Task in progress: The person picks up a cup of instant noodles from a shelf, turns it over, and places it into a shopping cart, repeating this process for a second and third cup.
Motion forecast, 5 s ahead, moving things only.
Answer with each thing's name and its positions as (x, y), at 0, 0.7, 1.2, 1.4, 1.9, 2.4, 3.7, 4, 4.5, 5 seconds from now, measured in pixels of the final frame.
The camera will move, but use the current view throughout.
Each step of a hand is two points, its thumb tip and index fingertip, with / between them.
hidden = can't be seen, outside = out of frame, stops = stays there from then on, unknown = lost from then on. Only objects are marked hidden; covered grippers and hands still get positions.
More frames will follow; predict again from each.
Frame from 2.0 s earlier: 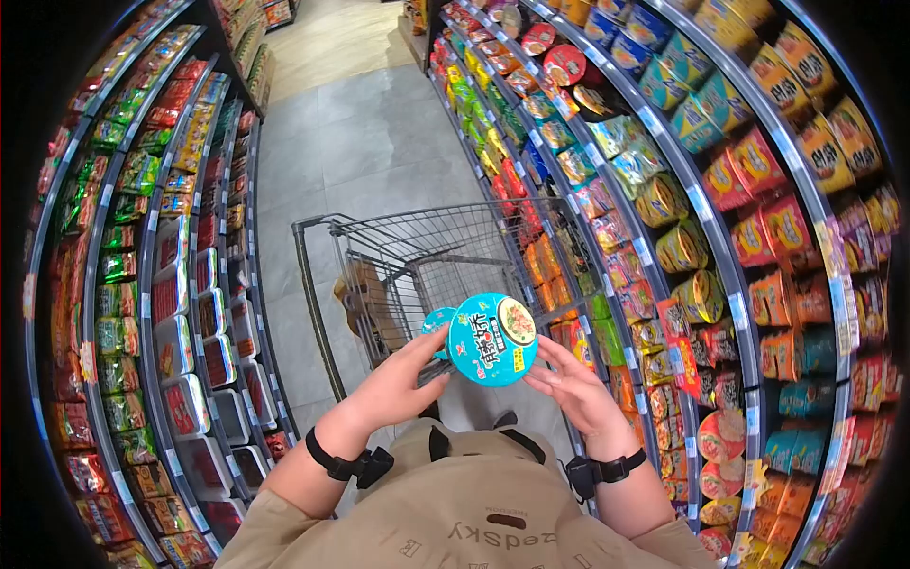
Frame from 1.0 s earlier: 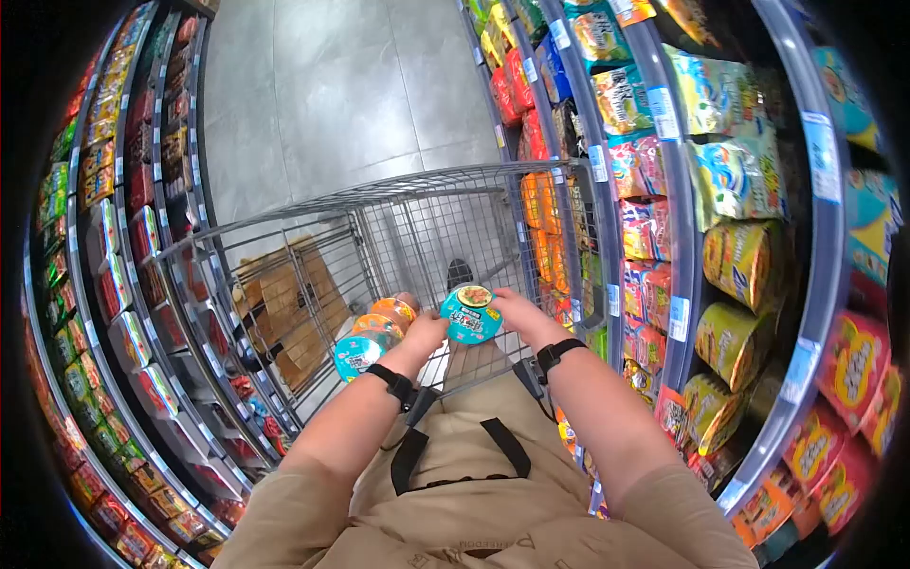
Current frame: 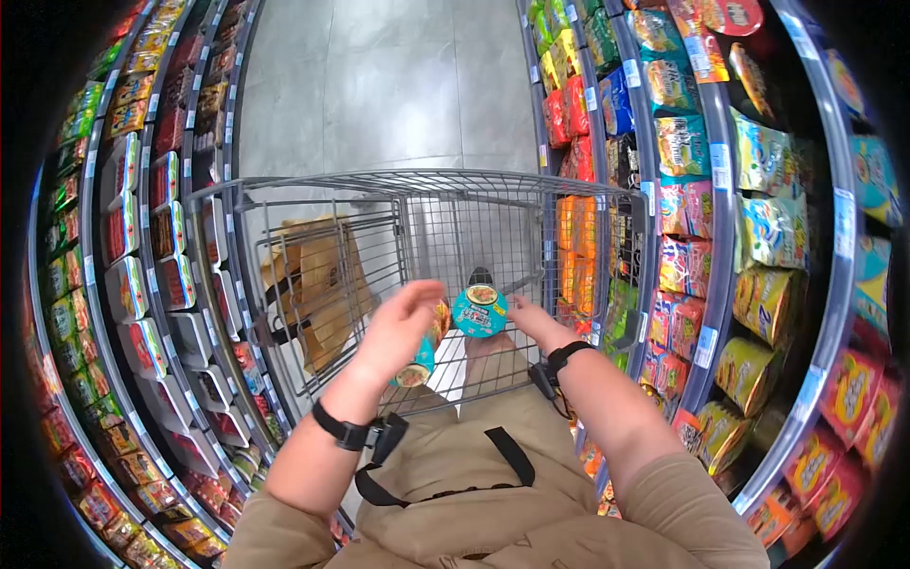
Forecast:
orange instant noodle cup: (737, 550) (737, 550) (737, 550) (737, 550) (737, 550) (737, 550) outside outside outside outside
left hand: (427, 309)/(440, 289) (304, 404)/(322, 385) (411, 473)/(434, 453) (481, 504)/(504, 488) (616, 542)/(629, 531) (685, 566)/(703, 555) outside outside outside outside
right hand: (504, 311)/(512, 298) (556, 479)/(553, 464) (559, 529)/(559, 516) (565, 539)/(566, 528) outside/(595, 564) outside outside outside outside outside

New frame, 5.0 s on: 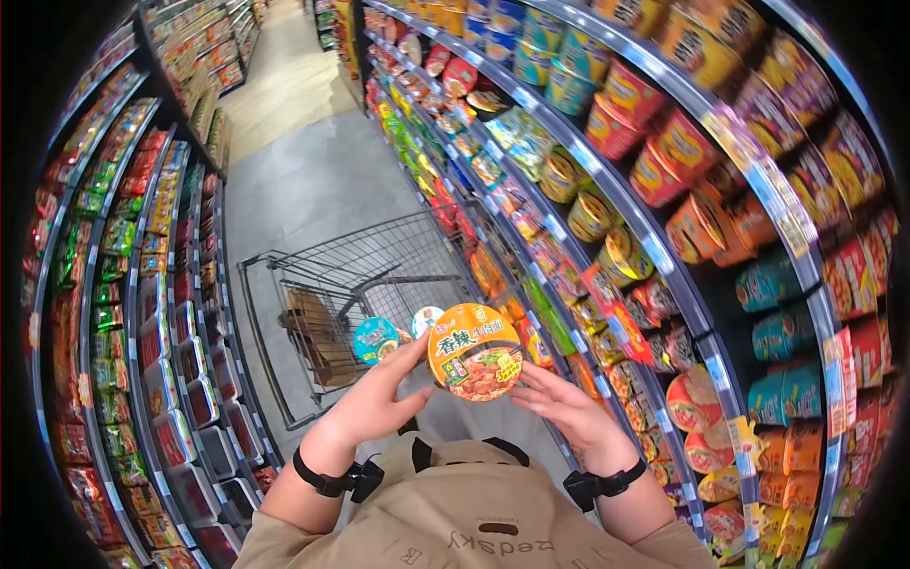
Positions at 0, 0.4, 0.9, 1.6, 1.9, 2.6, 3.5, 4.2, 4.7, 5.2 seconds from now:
orange instant noodle cup: (475, 351) (365, 310) (391, 279) (426, 317) stops
left hand: (430, 394)/(430, 332) (327, 352)/(328, 303) (366, 298)/(365, 279) (418, 321)/(414, 330) (419, 312)/(418, 321) (345, 287)/(354, 285) (385, 333)/(397, 329) (588, 358)/(595, 353) (621, 298)/(629, 288) (662, 214)/(670, 199)
right hand: (534, 406)/(516, 361) (415, 344)/(411, 314) (425, 278)/(422, 274) (437, 301)/(433, 306) (440, 300)/(436, 305) (470, 290)/(463, 291) (563, 427)/(556, 418) (665, 480)/(661, 468) (701, 414)/(694, 400) (741, 298)/(742, 279)

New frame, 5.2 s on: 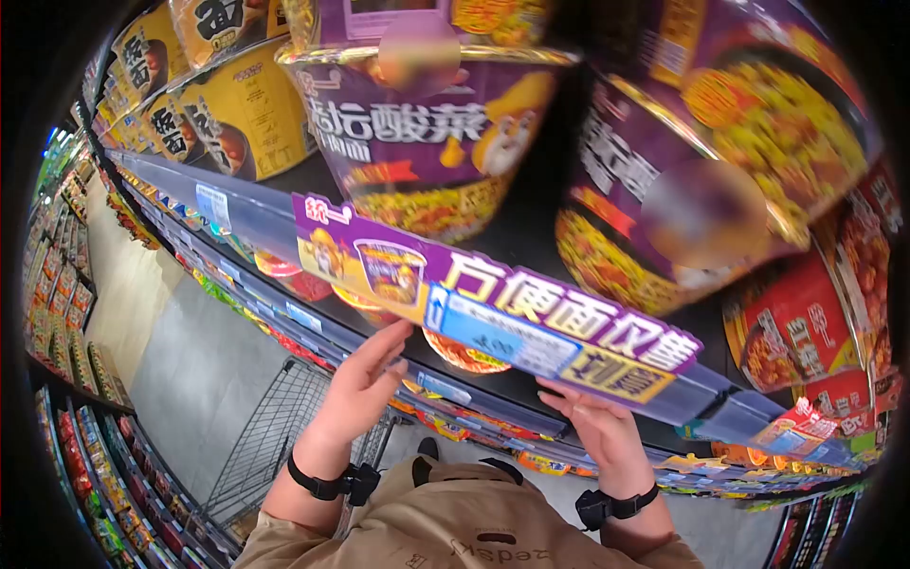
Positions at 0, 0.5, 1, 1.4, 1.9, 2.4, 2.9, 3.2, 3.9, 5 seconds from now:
orange instant noodle cup: (468, 351) (473, 365) (482, 430) (487, 547) outside outside outside (286, 560) (314, 493) (311, 492)
left hand: (400, 369)/(405, 326) (426, 387)/(435, 330) (480, 493)/(428, 423) outside/(441, 541) outside outside outside outside/(276, 561) (316, 506)/(314, 501) (299, 547)/(298, 540)
right hand: (579, 408)/(575, 365) (562, 394)/(567, 347) (572, 503)/(551, 450) outside/(543, 536) outside outside outside (293, 564)/(286, 539) (303, 485)/(308, 477) (308, 537)/(313, 536)

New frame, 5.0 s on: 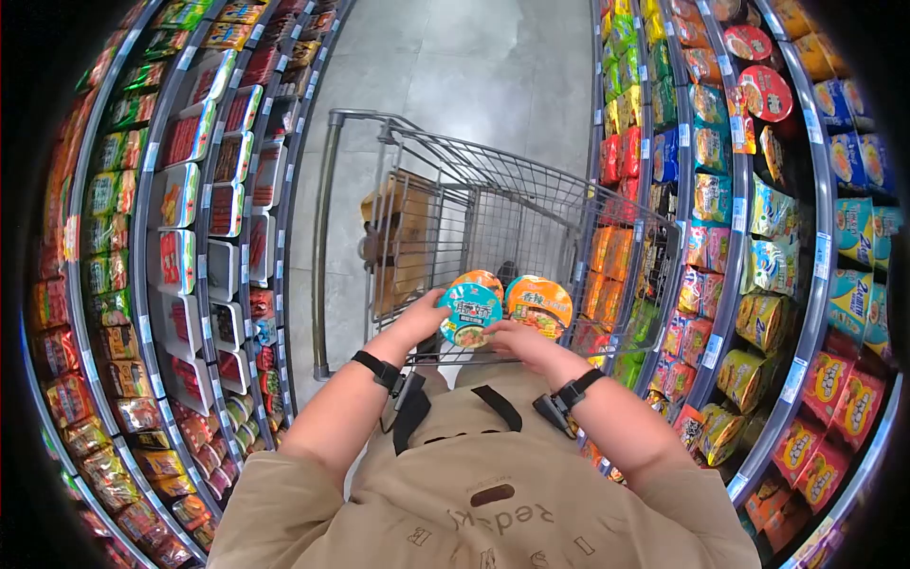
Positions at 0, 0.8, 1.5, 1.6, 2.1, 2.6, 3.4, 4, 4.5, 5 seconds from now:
teal instant noodle cup: (469, 314) (401, 444) (577, 522) (600, 536) outside outside outside outside stops
left hand: (447, 310)/(442, 291) (367, 501)/(330, 404) (557, 560)/(614, 489) outside/(643, 511) outside outside outside/(707, 565) (674, 558)/(701, 552) (628, 527)/(650, 507) (389, 435)/(390, 401)
right hand: (489, 338)/(482, 330) (441, 527)/(455, 443) (573, 562)/(604, 530) outside/(622, 542) outside outside outside outside outside/(622, 564) (577, 544)/(578, 527)

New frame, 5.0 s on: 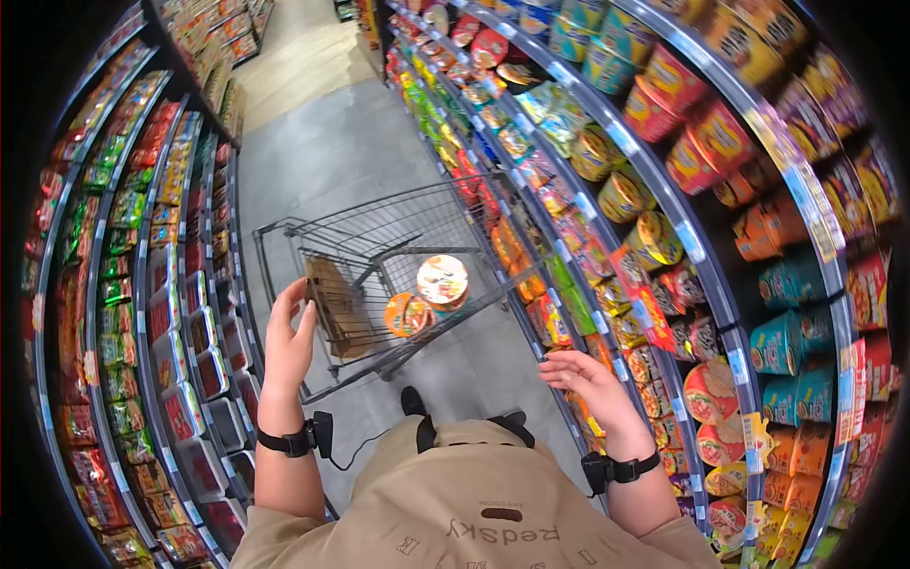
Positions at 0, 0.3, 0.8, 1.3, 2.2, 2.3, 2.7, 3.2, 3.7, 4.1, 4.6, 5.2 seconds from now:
orange instant noodle cup: (441, 279) (441, 279) (441, 279) (441, 280) (392, 241) (374, 252) (350, 323) (425, 347) (633, 365) (714, 357) (756, 313) (751, 293)
left hand: (311, 307)/(304, 281) (274, 320)/(269, 298) (342, 302)/(340, 288) (413, 284)/(408, 280) (383, 268)/(362, 223) (365, 279)/(344, 232) (327, 338)/(328, 296) (403, 355)/(415, 316) (611, 400)/(632, 330) (698, 396)/(707, 330) (746, 349)/(755, 283) (754, 294)/(758, 273)
right hand: (564, 372)/(549, 357) (474, 350)/(461, 337) (476, 296)/(466, 291) (470, 275)/(473, 269) (416, 227)/(409, 237) (399, 233)/(394, 246) (370, 318)/(374, 317) (455, 357)/(467, 364) (654, 414)/(658, 384) (716, 440)/(731, 395) (750, 398)/(767, 355) (762, 342)/(776, 317)

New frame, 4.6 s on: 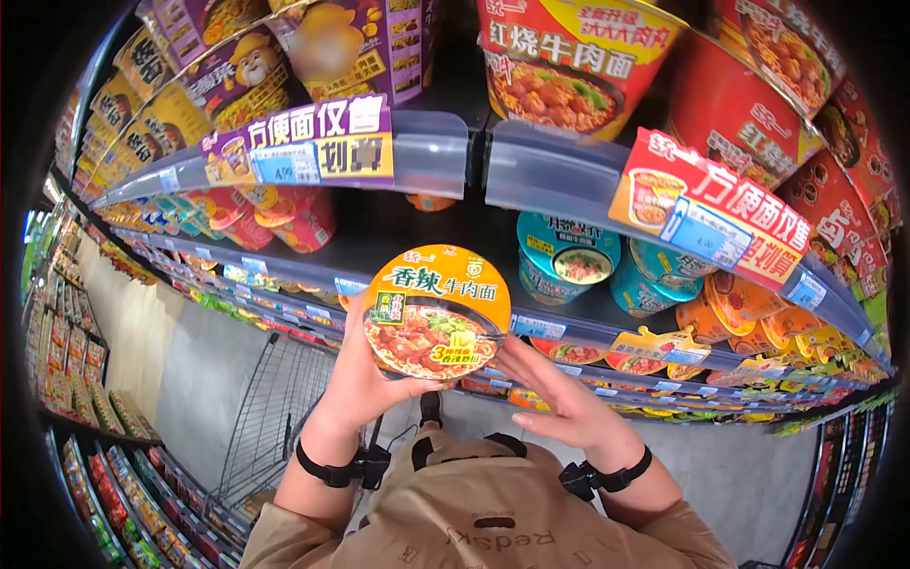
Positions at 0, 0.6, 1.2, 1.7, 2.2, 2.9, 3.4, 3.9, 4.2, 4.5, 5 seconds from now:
orange instant noodle cup: (322, 449) (322, 449) (322, 449) (322, 449) (322, 449) (322, 449) (322, 449) (322, 449) (321, 447) (332, 450) (286, 456)
orange instant noodle cup: (437, 313) (446, 264) (453, 257) (462, 236) stops
left hand: (441, 388)/(394, 293) (438, 273)/(432, 235) (449, 279)/(433, 224) (365, 392)/(338, 352) (302, 482)/(285, 462) outside/(230, 567) (250, 550)/(239, 538) (300, 478)/(300, 474) (312, 460)/(308, 460) (320, 462)/(321, 463) (269, 475)/(261, 458)
right hand: (514, 420)/(505, 335) (492, 320)/(503, 250) (543, 365)/(539, 300) (545, 428)/(523, 394) (461, 468)/(435, 448) (296, 545)/(284, 536) (295, 510)/(290, 505) (308, 427)/(312, 423) (313, 438)/(319, 435) (324, 440)/(329, 439) (279, 439)/(290, 443)

